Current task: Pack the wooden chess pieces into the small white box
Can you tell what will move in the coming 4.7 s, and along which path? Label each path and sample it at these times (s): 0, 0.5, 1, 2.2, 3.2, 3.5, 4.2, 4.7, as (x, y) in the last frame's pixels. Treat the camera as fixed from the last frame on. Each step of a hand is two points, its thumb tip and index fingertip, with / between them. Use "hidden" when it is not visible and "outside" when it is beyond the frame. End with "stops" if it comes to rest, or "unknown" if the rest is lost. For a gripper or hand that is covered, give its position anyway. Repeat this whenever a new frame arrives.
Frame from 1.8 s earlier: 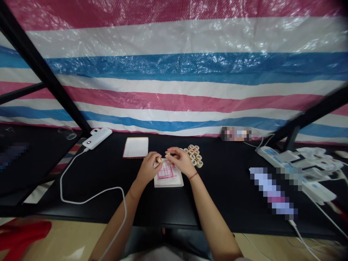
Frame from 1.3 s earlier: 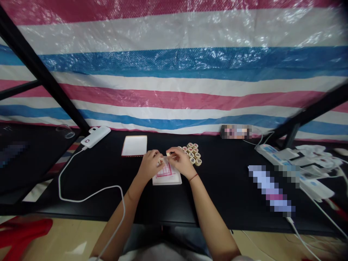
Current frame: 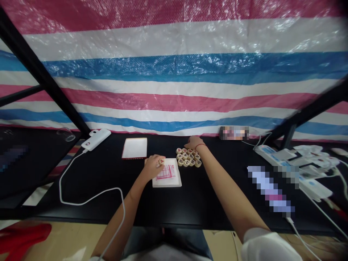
round wooden chess piece: hidden (173, 153) (165, 165) hidden hidden hidden hidden hidden
round wooden chess piece: hidden (174, 150) (181, 149) (167, 162) hidden hidden hidden hidden
round wooden chess piece: hidden hidden hidden (195, 144) (185, 153) (179, 156) (172, 162) (173, 161)
left hand: (161, 165)/(165, 159) (168, 160)/(168, 148) (168, 164)/(169, 164) (168, 165)/(169, 161) (172, 164)/(172, 165) (172, 166)/(173, 167) (164, 166)/(166, 158) (159, 165)/(159, 154)
right hand: (185, 147)/(187, 146) (171, 150)/(172, 147) (180, 148)/(181, 146) (191, 145)/(192, 144) (183, 154)/(183, 151) (179, 158)/(179, 155) (174, 164)/(173, 165) (176, 151)/(177, 147)

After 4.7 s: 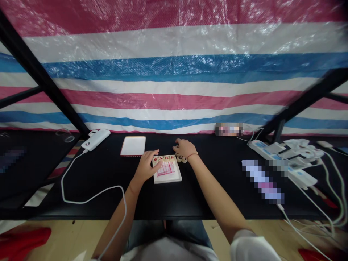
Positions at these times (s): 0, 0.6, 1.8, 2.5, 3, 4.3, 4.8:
round wooden chess piece: (177, 146) (159, 158) (165, 160) (160, 164) (157, 164) hidden hidden
round wooden chess piece: hidden hidden hidden hidden hidden (165, 156) (162, 165)
left hand: (159, 161)/(159, 151) (158, 166)/(159, 155) (157, 169)/(157, 168) (154, 163)/(155, 163) (155, 161)/(158, 157) (167, 161)/(168, 152) (164, 166)/(163, 166)
right hand: (175, 147)/(176, 144) (158, 160)/(158, 156) (163, 163)/(163, 160) (162, 168)/(159, 165) (160, 170)/(157, 167) (166, 157)/(166, 151) (171, 155)/(172, 151)

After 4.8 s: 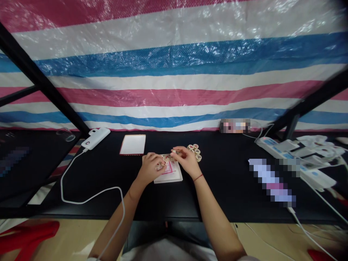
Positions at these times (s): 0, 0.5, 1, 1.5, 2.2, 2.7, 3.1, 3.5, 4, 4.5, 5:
round wooden chess piece: (173, 151) (166, 162) (162, 162) (162, 163) (162, 163) hidden hidden hidden hidden hidden hidden
round wooden chess piece: hidden hidden hidden hidden hidden (170, 158) (168, 166) hidden hidden hidden hidden
round wooden chess piece: hidden hidden hidden hidden hidden (172, 156) (178, 155) (172, 163) (168, 163) (168, 162) hidden
left hand: (164, 165)/(163, 165) (160, 164)/(161, 158) (159, 165)/(161, 151) (161, 166)/(163, 153) (162, 167)/(163, 152) (171, 159)/(174, 154) (169, 167)/(169, 168) (168, 167)/(169, 156) (166, 167)/(168, 154) (166, 167)/(170, 157) (176, 157)/(179, 148)
right hand: (171, 154)/(173, 150) (166, 165)/(162, 162) (165, 167)/(161, 166) (187, 145)/(187, 143) (189, 148)/(189, 145) (171, 157)/(170, 154) (177, 158)/(177, 155) (173, 166)/(169, 161) (171, 165)/(169, 163) (193, 146)/(193, 144) (176, 154)/(177, 147)

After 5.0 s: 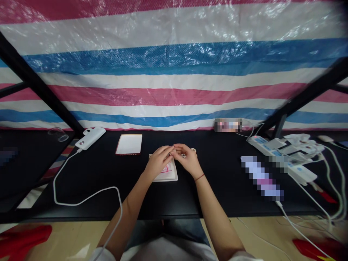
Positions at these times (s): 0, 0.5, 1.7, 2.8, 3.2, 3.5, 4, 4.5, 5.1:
round wooden chess piece: (172, 152) (172, 166) hidden hidden hidden hidden hidden hidden hidden
round wooden chess piece: (174, 149) (181, 149) (171, 160) stops
round wooden chess piece: hidden hidden hidden (159, 155) (166, 157) (155, 168) stops
left hand: (173, 156)/(175, 148) (172, 166)/(172, 168) (159, 168)/(160, 153) (155, 167)/(155, 164) (154, 171)/(155, 172) (148, 164)/(150, 164) (147, 163)/(150, 163) (149, 148)/(152, 146) (148, 151)/(151, 150)
right hand: (172, 153)/(174, 147) (182, 149)/(183, 148) (177, 151)/(175, 147) (159, 157)/(159, 150) (165, 161)/(165, 156) (157, 171)/(153, 169) (156, 171)/(155, 170) (179, 150)/(180, 148) (179, 152)/(179, 148)

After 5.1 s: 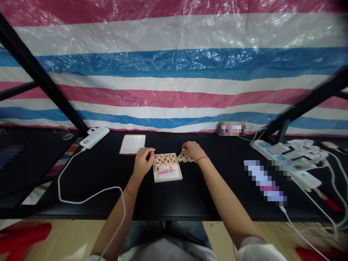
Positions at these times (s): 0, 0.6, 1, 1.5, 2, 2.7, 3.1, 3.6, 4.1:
round wooden chess piece: hidden (165, 159) (162, 169) hidden hidden hidden hidden hidden hidden
round wooden chess piece: (184, 150) (169, 157) (181, 152) (168, 167) (164, 169) (163, 169) (163, 169) hidden hidden
round wooden chess piece: hidden hidden hidden hidden hidden hidden hidden (189, 149) (171, 153)
left hand: (152, 152)/(155, 151) (165, 162)/(167, 154) (166, 172)/(165, 171) (164, 172)/(165, 163) (162, 173)/(164, 157) (162, 172)/(165, 168) (162, 172)/(164, 167) (166, 161)/(169, 157) (166, 160)/(169, 155)
right hand: (182, 154)/(181, 150) (164, 159)/(163, 158) (178, 152)/(176, 150) (169, 168)/(171, 166) (166, 171)/(165, 168) (189, 151)/(188, 148) (188, 153)/(188, 152) (188, 152)/(187, 150) (170, 155)/(170, 151)

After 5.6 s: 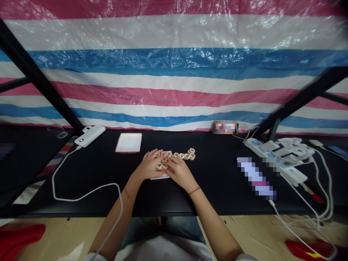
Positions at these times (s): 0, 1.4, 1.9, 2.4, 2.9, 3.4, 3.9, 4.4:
round wooden chess piece: hidden (168, 153) (165, 156) (172, 169) (170, 168) hidden hidden hidden
round wooden chess piece: hidden (171, 150) (172, 153) (187, 147) (183, 149) (171, 165) stops
left hand: (163, 170)/(167, 158) (168, 160)/(168, 148) (165, 158)/(167, 152) (173, 170)/(172, 169) (172, 167)/(172, 167) (160, 169)/(161, 155) (159, 169)/(161, 156) (160, 166)/(160, 154)
right hand: (166, 168)/(164, 169) (171, 153)/(172, 148) (169, 155)/(170, 150) (185, 147)/(186, 146) (183, 151)/(181, 148) (172, 167)/(171, 168) (180, 160)/(173, 152) (171, 153)/(171, 149)

